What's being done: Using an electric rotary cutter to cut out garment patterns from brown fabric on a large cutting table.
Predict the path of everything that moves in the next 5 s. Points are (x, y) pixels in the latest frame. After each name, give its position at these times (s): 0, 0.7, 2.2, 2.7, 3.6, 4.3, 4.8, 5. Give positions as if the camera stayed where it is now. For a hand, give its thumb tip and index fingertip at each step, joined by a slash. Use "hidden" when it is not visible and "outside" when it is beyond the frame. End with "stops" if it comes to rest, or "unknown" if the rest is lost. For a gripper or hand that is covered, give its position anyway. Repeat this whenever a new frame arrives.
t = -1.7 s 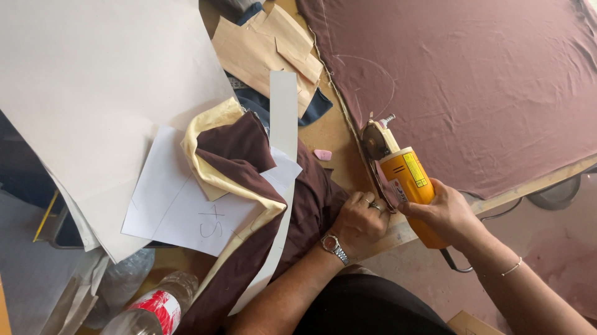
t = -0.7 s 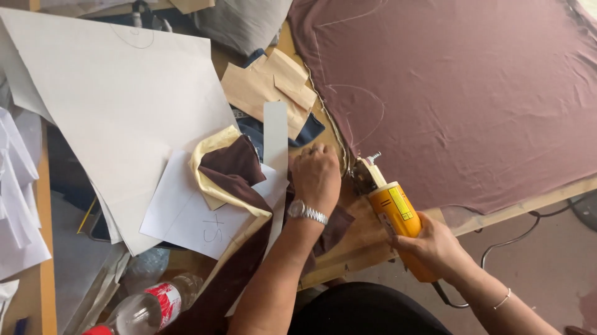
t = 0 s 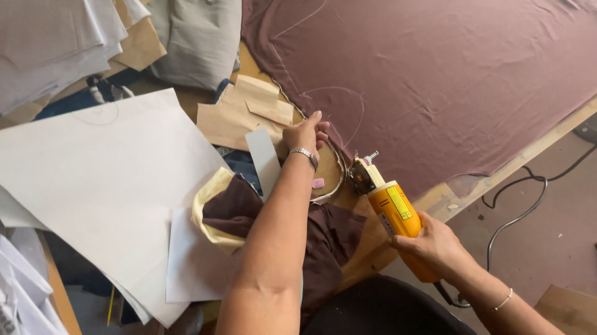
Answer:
yellow electric rotary cutter: (394, 212) (377, 203) (357, 185) (357, 179) (360, 161) (355, 141) (347, 128) (344, 124)
left hand: (321, 114)/(325, 122) (334, 145)/(332, 156) (329, 147)/(331, 154) (328, 147)/(331, 153) (325, 148)/(329, 156) (329, 144)/(331, 157) stops
right hand: (393, 239)/(403, 226) (363, 231)/(383, 216) (336, 204)/(361, 198) (337, 200)/(362, 194) (345, 186)/(370, 175) (343, 168)/(369, 156) (334, 157)/(359, 146) (333, 153)/(357, 142)

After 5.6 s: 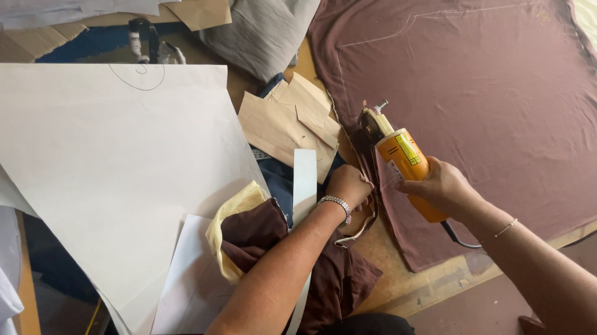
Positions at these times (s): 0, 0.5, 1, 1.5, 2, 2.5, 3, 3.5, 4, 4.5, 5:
yellow electric rotary cutter: (403, 158) (405, 146) (400, 141) (393, 158) (385, 150) (374, 124) (369, 102) (369, 87) (365, 69) (381, 87) (538, 257)
narrow brown fabric strip with cream edge: (372, 184) (373, 184) (372, 183) (370, 181) (367, 182) (364, 178) (365, 175) (367, 174) (366, 174) (363, 170) (364, 181)
right hand: (389, 186)/(410, 176) (402, 178)/(418, 161) (393, 172)/(411, 155) (377, 184)/(398, 176) (370, 173)/(392, 168) (359, 145)/(382, 143) (357, 125)/(377, 123) (356, 110)/(377, 106) (352, 93)/(374, 89) (377, 110)/(390, 104) (551, 287)/(524, 265)

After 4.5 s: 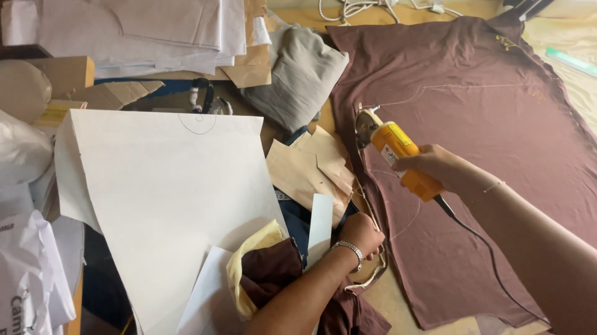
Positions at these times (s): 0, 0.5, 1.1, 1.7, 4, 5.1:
yellow electric rotary cutter: (396, 149) (553, 328) outside outside outside outside
narrow brown fabric strip with cream edge: (376, 221) (378, 233) (381, 228) (388, 218) stops
left hand: (378, 239)/(378, 247) (383, 238)/(378, 249) (384, 230)/(366, 220) (506, 263)/(486, 226) (583, 120)/(577, 117) (590, 99)/(590, 97)
right hand: (393, 169)/(404, 164) outside outside outside outside outside

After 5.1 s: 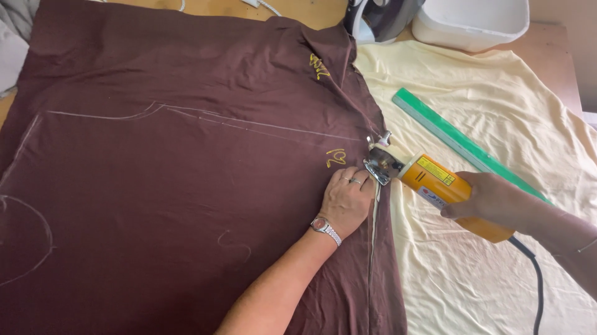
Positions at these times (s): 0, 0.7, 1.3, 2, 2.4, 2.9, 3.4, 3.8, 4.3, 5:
yellow electric rotary cutter: (437, 186) (443, 153) (433, 137) (414, 132) (395, 127) (363, 122) (331, 116) (299, 109) (266, 102) (226, 93)
left hand: (366, 184)/(372, 180) (378, 190)/(366, 159) (377, 190)/(366, 158) (352, 201)/(334, 166) (316, 228)/(299, 184) (287, 251)/(269, 202) (281, 252)/(264, 203) (279, 253)/(263, 204) (278, 254)/(262, 204) (286, 253)/(271, 202)
right hand: (442, 211)/(446, 192) (455, 176)/(454, 153) (456, 159)/(441, 132) (434, 154)/(421, 128) (415, 148)/(400, 123) (382, 143)/(371, 119) (347, 137)/(344, 114) (315, 129)/(315, 108) (284, 122)/(289, 103) (242, 113)/(243, 90)

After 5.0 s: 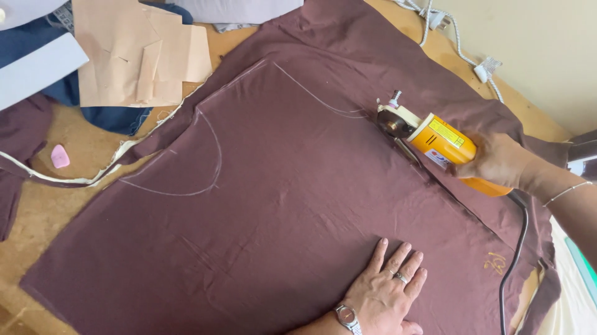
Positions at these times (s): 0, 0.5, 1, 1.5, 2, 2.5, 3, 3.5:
yellow electric rotary cutter: (438, 144) (424, 130) (420, 125) (423, 122) (408, 115) (343, 64) (295, 37) (318, 20)
left hand: (418, 330)/(425, 269) (414, 286)/(424, 267) (419, 327)/(425, 269) outside/(430, 268) (323, 230)/(333, 173) stops
right hand: (449, 172)/(453, 151) (436, 157)/(435, 135) (434, 155)/(431, 135) (434, 153)/(435, 130) (416, 142)/(418, 120) (357, 89)/(354, 67) (307, 62)/(309, 40) (332, 52)/(331, 22)

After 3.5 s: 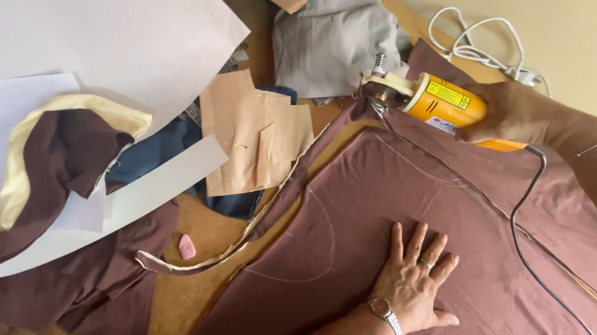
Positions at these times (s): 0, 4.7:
yellow electric rotary cutter: (438, 104) outside
left hand: (457, 323)/(456, 255) outside
right hand: (459, 139)/(449, 104) outside

